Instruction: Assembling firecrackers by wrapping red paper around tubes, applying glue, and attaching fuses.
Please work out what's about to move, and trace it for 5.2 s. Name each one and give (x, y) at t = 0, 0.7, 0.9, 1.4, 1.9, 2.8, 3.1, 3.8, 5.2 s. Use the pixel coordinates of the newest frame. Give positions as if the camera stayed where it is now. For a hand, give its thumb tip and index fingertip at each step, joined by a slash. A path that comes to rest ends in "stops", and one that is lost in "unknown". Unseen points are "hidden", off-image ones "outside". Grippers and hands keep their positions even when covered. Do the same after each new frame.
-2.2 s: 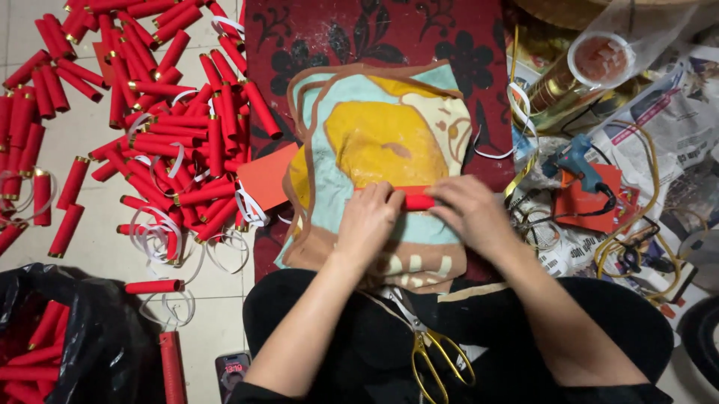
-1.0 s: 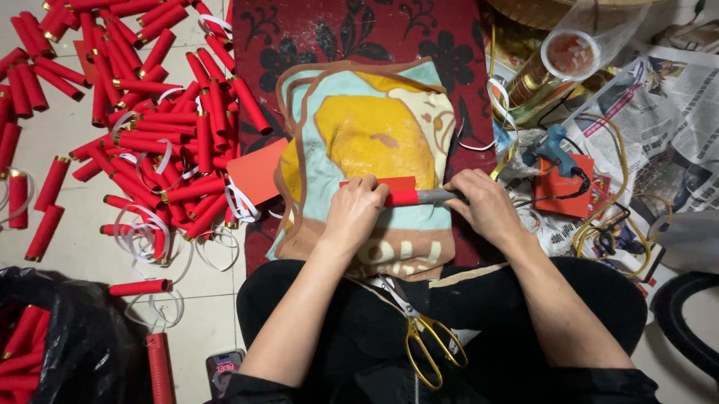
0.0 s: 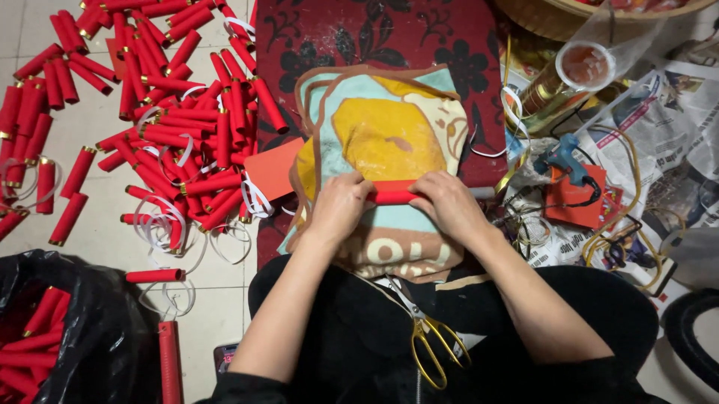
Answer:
grey plastic rod: (425, 195) (421, 191) (421, 189) (418, 187) (416, 188) (419, 186) (418, 189) (417, 179) (405, 223)
blue hot glue gun: (565, 158) (565, 158) (570, 154) (611, 127) (398, 180) (470, 186) (488, 181) hidden (555, 163)
left hand: (369, 206)/(368, 196) (394, 227)/(399, 193) (394, 223)/(400, 189) (392, 222)/(397, 186) (394, 224)/(397, 192) (396, 227)/(397, 192) (404, 226)/(397, 190) (393, 195)/(393, 170) (380, 174)/(397, 175)
right hand: (412, 204)/(413, 196) (463, 169)/(462, 160) (567, 143)/(593, 151) (600, 149)/(609, 152) (406, 192)/(408, 180) (476, 203)/(487, 190) (494, 200)/(495, 205) (506, 164)/(501, 161) (411, 219)/(402, 208)

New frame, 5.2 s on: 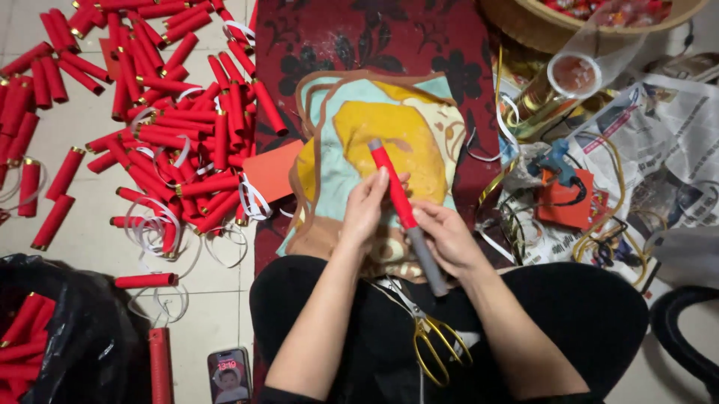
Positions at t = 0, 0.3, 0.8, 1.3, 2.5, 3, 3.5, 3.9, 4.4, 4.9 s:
grey plastic rod: (408, 218) (384, 214) (382, 217) (363, 205) (369, 201) (369, 202) (364, 200) (373, 202) (373, 203) (375, 211)
red paper wrapper: (394, 187) (380, 184) (381, 185) (352, 182) (368, 190) (369, 192) (367, 181) (377, 187) (376, 187) (378, 203)
gold tape strip with white backing: (501, 176) (501, 176) (480, 139) (410, 198) (398, 184) (403, 185) (413, 177) (391, 172) (391, 173) (426, 180)
left hand: (384, 169)/(399, 171) (380, 168)/(383, 166) (387, 164)/(393, 164) (372, 158)/(377, 155) (403, 187)/(401, 160) (405, 186)/(400, 175) (388, 173)/(374, 150) (402, 186)/(397, 157) (381, 168)/(397, 159) (378, 167)/(390, 162)
right hand: (414, 214)/(404, 203) (445, 201)/(443, 193) (462, 166)/(460, 159) (459, 246)/(450, 227) (407, 185)/(402, 182) (410, 186)/(408, 183) (429, 183)/(423, 176) (406, 174)/(402, 172) (408, 178)/(407, 175) (469, 199)/(467, 202)

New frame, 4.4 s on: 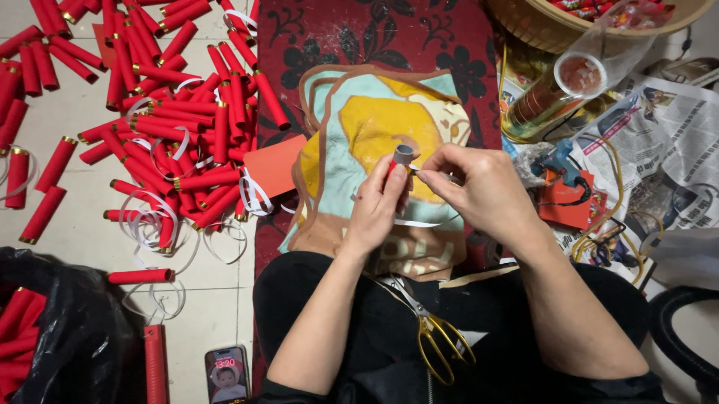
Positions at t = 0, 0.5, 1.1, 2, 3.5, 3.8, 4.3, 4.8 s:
grey plastic rod: (389, 202) (390, 209) (394, 221) (400, 229) (401, 237) (405, 220) (393, 224) (385, 235)
red paper wrapper: (392, 185) (393, 202) (395, 212) (401, 213) (399, 219) (398, 200) (389, 204) (379, 214)
gold tape strip with white backing: (413, 172) (447, 180) (445, 179) (438, 170) (440, 162) (425, 152) (420, 151) (420, 160)
left hand: (399, 166)/(415, 158) (396, 165)/(406, 160) (393, 172)/(406, 168) (402, 173)/(411, 167) (399, 172)/(405, 169) (380, 158)/(390, 157) (387, 167)/(389, 137) (371, 186)/(389, 173)
right hand: (427, 177)/(426, 174) (490, 200)/(487, 202) (493, 183)/(487, 192) (469, 169)/(468, 173) (476, 151)/(486, 163) (465, 145)/(469, 148) (456, 141)/(463, 141) (467, 151)/(481, 134)

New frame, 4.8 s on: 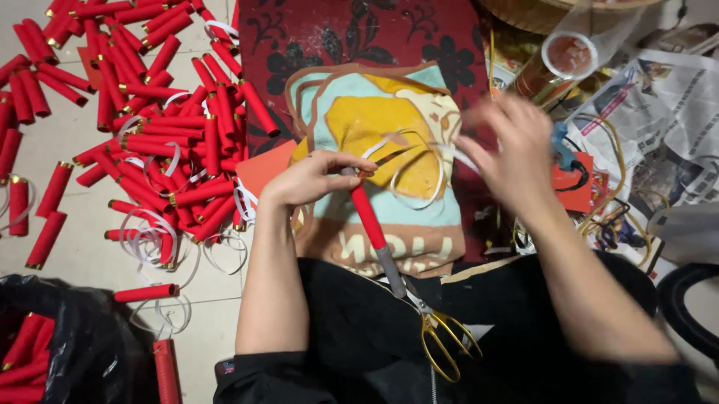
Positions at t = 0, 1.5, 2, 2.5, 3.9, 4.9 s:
grey plastic rod: (375, 233) (394, 254) (376, 223) (371, 224) (478, 223) (437, 181)
red paper wrapper: (367, 213) (385, 235) (371, 203) (360, 202) hidden hidden
red paper wrapper: hidden (267, 177) (267, 177) (267, 177) (267, 168) (398, 179)
gold-handled scissors: (430, 316) (406, 244) (438, 291) (431, 305) stops
gold tape strip with white backing: (404, 155) (416, 179) (481, 134) stops
left hand: (357, 185)/(374, 170) (370, 210)/(392, 185) (364, 165)/(348, 115) (350, 148)/(338, 136) (263, 196)/(271, 191) (390, 203)/(385, 210)
right hand: (451, 142)/(463, 123) (407, 267)/(407, 237) (442, 325)/(448, 282) (385, 265)/(368, 256) (492, 243)/(463, 242) (472, 207)/(467, 185)

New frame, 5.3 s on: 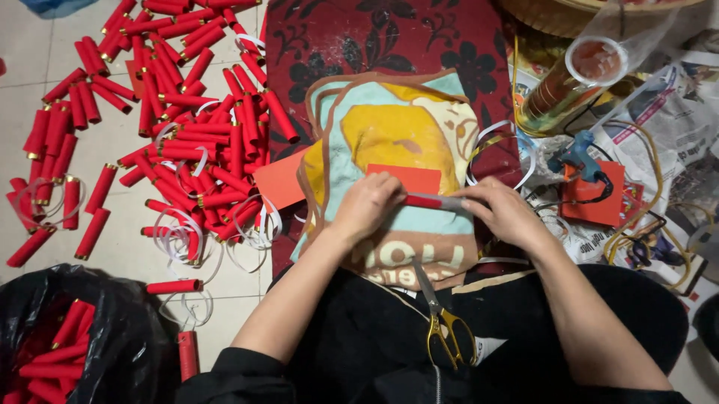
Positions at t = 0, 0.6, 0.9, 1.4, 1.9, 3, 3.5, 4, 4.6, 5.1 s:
grey plastic rod: (438, 202) (440, 194) (443, 193) (445, 192) (444, 196) (442, 202) (442, 197) (441, 193) (440, 186) (438, 187)
blue hot glue gun: (577, 156) (577, 156) (577, 156) (577, 156) (577, 156) (577, 156) (577, 156) (577, 156) (621, 134) (427, 174)
left hand: (403, 199)/(397, 194) (406, 195)/(401, 196) (406, 193)/(408, 187) (405, 192)/(409, 185) (401, 196)/(402, 193) (386, 213)/(385, 192) (391, 203)/(390, 191) (421, 228)/(418, 194) (413, 217)/(415, 182) (414, 224)/(410, 189)
right hand: (465, 205)/(456, 196) (417, 199)/(413, 188) (455, 202)/(455, 177) (476, 206)/(473, 187) (476, 208)/(472, 193) (431, 215)/(430, 197) (431, 205)/(432, 193) (486, 164)/(489, 152) (613, 147)/(639, 144) (436, 189)/(433, 172)

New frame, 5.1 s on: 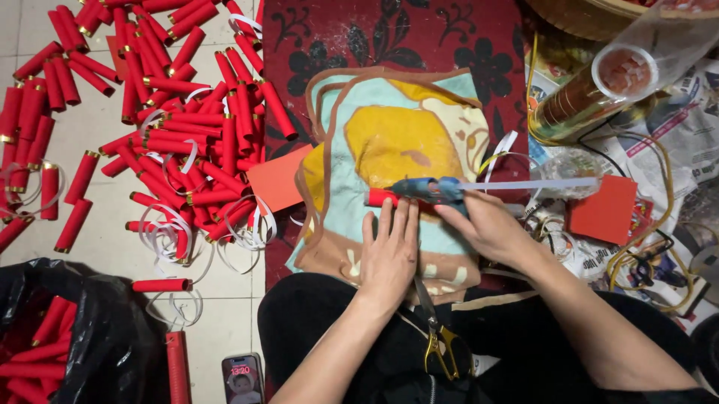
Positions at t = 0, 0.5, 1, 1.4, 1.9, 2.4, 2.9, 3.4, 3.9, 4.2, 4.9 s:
grey plastic rod: (444, 204) (440, 202) (443, 204) (443, 203) (447, 199) (451, 193) (446, 193) (432, 199) (368, 175) (376, 111) (442, 151)
red paper wrapper: (404, 199) (401, 198) (409, 200) (409, 200) (411, 197) (417, 190) (412, 191) (397, 201) (335, 188) (382, 168) (436, 209)
blue hot glue gun: (433, 191) (434, 194) (488, 204) (490, 203) (683, 170) (603, 176) stops
gold tape strip with white backing: (497, 157) (497, 157) (497, 157) (497, 157) (497, 157) (497, 157) (497, 157) (497, 157) (497, 157) (497, 160) (461, 218)
left hand: (416, 241)/(414, 205) (410, 240)/(414, 205) (405, 242)/(414, 204) (407, 243)/(413, 205) (425, 227)/(416, 187) (415, 196)/(417, 180) (413, 195)/(412, 187) (401, 210)/(399, 198) (336, 197)/(331, 185) (384, 173)/(380, 161) (437, 207)/(450, 195)
right hand: (442, 209)/(439, 189) (440, 206)/(442, 194) (494, 218)/(505, 203) (501, 223)/(509, 206) (675, 185)/(684, 193) (625, 169)/(673, 148) (505, 228)/(504, 224) (409, 266)/(413, 255) (481, 215)/(477, 213) (488, 168)/(488, 155) (467, 230)/(465, 221)

